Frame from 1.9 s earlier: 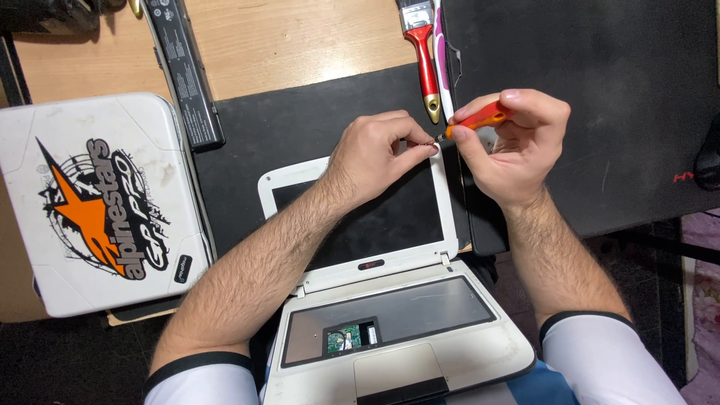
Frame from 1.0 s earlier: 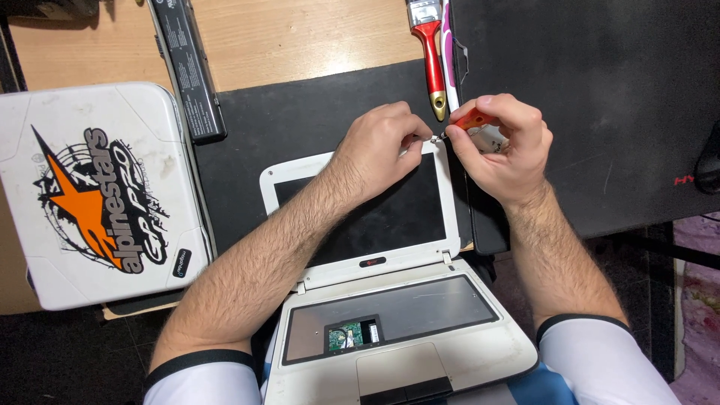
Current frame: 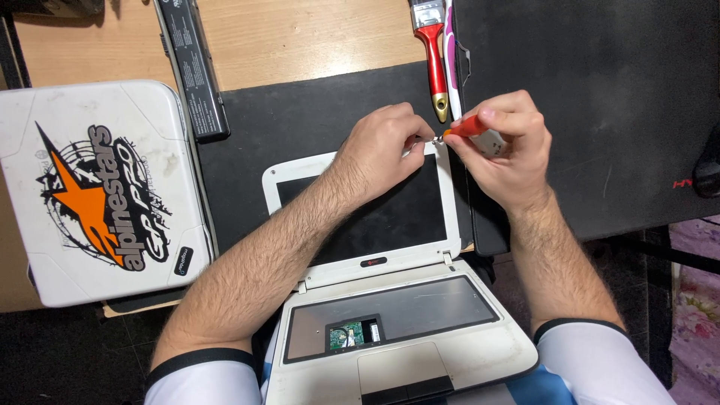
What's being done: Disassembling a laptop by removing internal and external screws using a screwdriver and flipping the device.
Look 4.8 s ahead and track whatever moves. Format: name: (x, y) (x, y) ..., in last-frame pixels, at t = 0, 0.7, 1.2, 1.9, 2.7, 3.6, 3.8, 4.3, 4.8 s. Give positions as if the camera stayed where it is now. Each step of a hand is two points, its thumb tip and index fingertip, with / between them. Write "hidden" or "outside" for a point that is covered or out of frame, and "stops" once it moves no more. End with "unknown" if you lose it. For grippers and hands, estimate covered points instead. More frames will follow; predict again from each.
red and orange screwdriver: (467, 127) (459, 129) (456, 128) (458, 128) (459, 125) (453, 133) (456, 128) stops
right hand: (453, 129)/(482, 113) (448, 130)/(477, 114) (440, 132)/(468, 114) (444, 131)/(472, 119) (457, 123)/(464, 89) (444, 135)/(471, 123) (446, 132)/(470, 114) (445, 130)/(478, 119) (441, 129)/(468, 118)

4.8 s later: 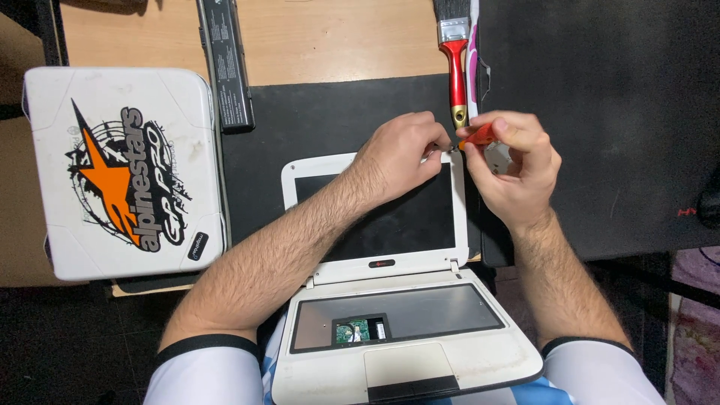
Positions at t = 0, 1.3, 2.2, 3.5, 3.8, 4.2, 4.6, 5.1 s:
small white and gray laptop: (386, 275) (385, 274) (388, 275) (397, 275) (398, 277) (391, 279) (372, 282) (372, 282)
red and orange screwdriver: (478, 136) (473, 139) (522, 124) (577, 144) (585, 143) (534, 141) (332, 180) (335, 187)
tiny silver screw: hidden hidden hidden hidden (529, 158) (469, 172) (315, 244) (319, 240)
left hand: (436, 150)/(441, 149) (435, 150)/(442, 148) (434, 153)/(451, 144) (302, 238)/(302, 249) (308, 237)/(299, 261) (310, 237)/(300, 257) (331, 252)/(317, 229) (327, 242)/(321, 239)
right hand: (460, 138)/(489, 128) (458, 143)/(487, 130) (497, 127)/(554, 109) (562, 143)/(609, 127) (571, 139)/(621, 125) (517, 144)/(577, 114) (327, 195)/(331, 140) (329, 201)/(335, 153)

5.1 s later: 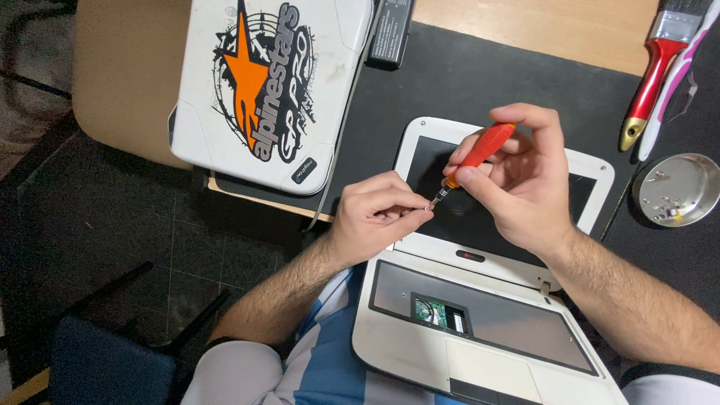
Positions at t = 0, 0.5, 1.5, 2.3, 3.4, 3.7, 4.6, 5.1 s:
red and orange screwdriver: (475, 159) (478, 175) (412, 235) (404, 242) (407, 242) (397, 247) (403, 257) (403, 251)
left hand: (431, 211)/(429, 206) (433, 212)/(429, 207) (388, 230)/(395, 224) (390, 235)/(393, 226) (392, 238)/(390, 229) stops
right hand: (459, 171)/(494, 122) (458, 187)/(503, 151) (407, 238)/(412, 228) (402, 245)/(400, 239) (403, 252)/(392, 249) (399, 255)/(392, 255) (402, 262)/(400, 262) (406, 254)/(398, 258)

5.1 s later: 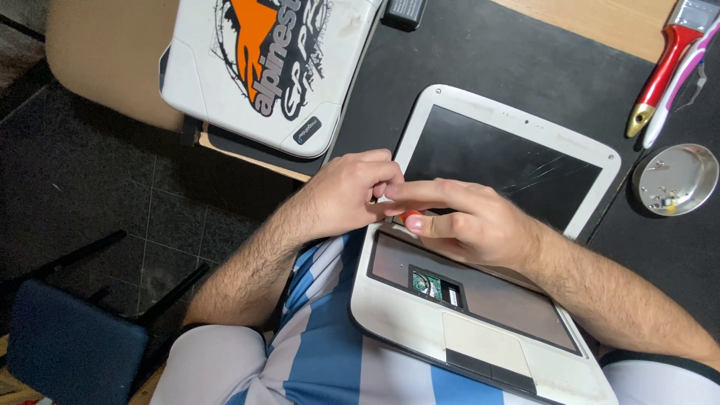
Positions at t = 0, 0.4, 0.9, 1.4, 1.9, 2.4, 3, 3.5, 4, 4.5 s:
right hand: (411, 221)/(406, 223) (413, 217)/(414, 217) (406, 221)/(398, 221) (413, 218)/(422, 214) (403, 214)/(397, 218) (408, 218)/(408, 220) (408, 217)/(415, 218) (408, 218)/(405, 219) (403, 224)/(407, 226) (403, 222)/(408, 225)

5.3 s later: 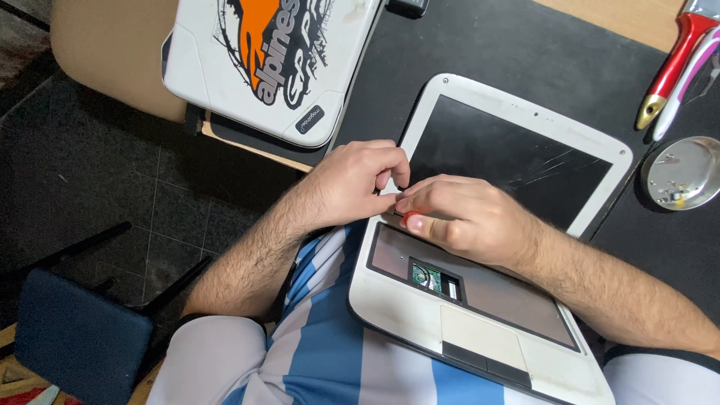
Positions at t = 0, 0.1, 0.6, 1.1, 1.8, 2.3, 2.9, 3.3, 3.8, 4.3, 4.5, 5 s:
small white and gray laptop: (480, 240) (480, 242) (486, 242) (503, 257) (513, 169) (501, 172) (467, 229) (471, 228) (514, 156) (489, 163) stops
red and orange screwdriver: (411, 217) (404, 221) (651, 273) (681, 312) (692, 223) (687, 242) (594, 306) (604, 322) (713, 237) (630, 228) (627, 225) (697, 265)
left hand: (395, 199)/(394, 185) (396, 202)/(396, 184) (406, 191)/(398, 128) (387, 212)/(391, 128) (397, 153)/(394, 75) (375, 91)/(406, 50) (371, 197)/(400, 192) (374, 202)/(402, 200) (406, 114)/(406, 71) (406, 137)/(388, 80) (411, 136)/(401, 81) (440, 244)/(454, 181)
right hand: (403, 220)/(411, 221) (404, 223)/(404, 218) (675, 273)/(656, 249) (698, 318)/(683, 283) (704, 231)/(701, 195) (661, 209)/(694, 230) (569, 292)/(591, 306) (570, 287)/(595, 312) (634, 200)/(711, 223) (563, 205)/(626, 218) (559, 204)/(623, 219) (657, 218)/(692, 254)

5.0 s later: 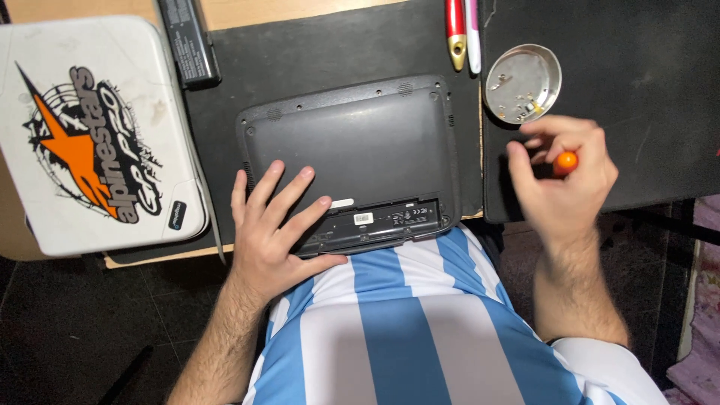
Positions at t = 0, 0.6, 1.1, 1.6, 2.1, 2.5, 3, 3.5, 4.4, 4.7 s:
small white and gray laptop: (350, 165) (354, 140) stops
red and orange screwdriver: (564, 163) (553, 172) (411, 186) (413, 85) (418, 83) (414, 91) (414, 92) (462, 103) (490, 169) (489, 176)
round metal screw dish: (523, 84) (510, 92) (343, 135) stops
tiny silver screw: hidden hidden hidden hidden hidden hidden hidden (404, 159) (434, 184) (425, 198)
left hand: (350, 257)/(327, 201) (355, 235)/(324, 163) (357, 239)/(311, 161) (362, 239)/(321, 165) (358, 241)/(322, 169) (361, 238)/(323, 169) (363, 246)/(324, 168) (361, 228)/(318, 155) (408, 195)/(414, 196) (422, 204)/(421, 180)
right hand: (517, 137)/(551, 158) (507, 125)/(535, 168) (372, 173)/(396, 177) (391, 97)/(412, 57) (398, 86)/(416, 48) (393, 96)/(410, 60) (393, 96)/(413, 60) (450, 104)/(475, 59) (471, 163)/(505, 143) (475, 176)/(511, 143)

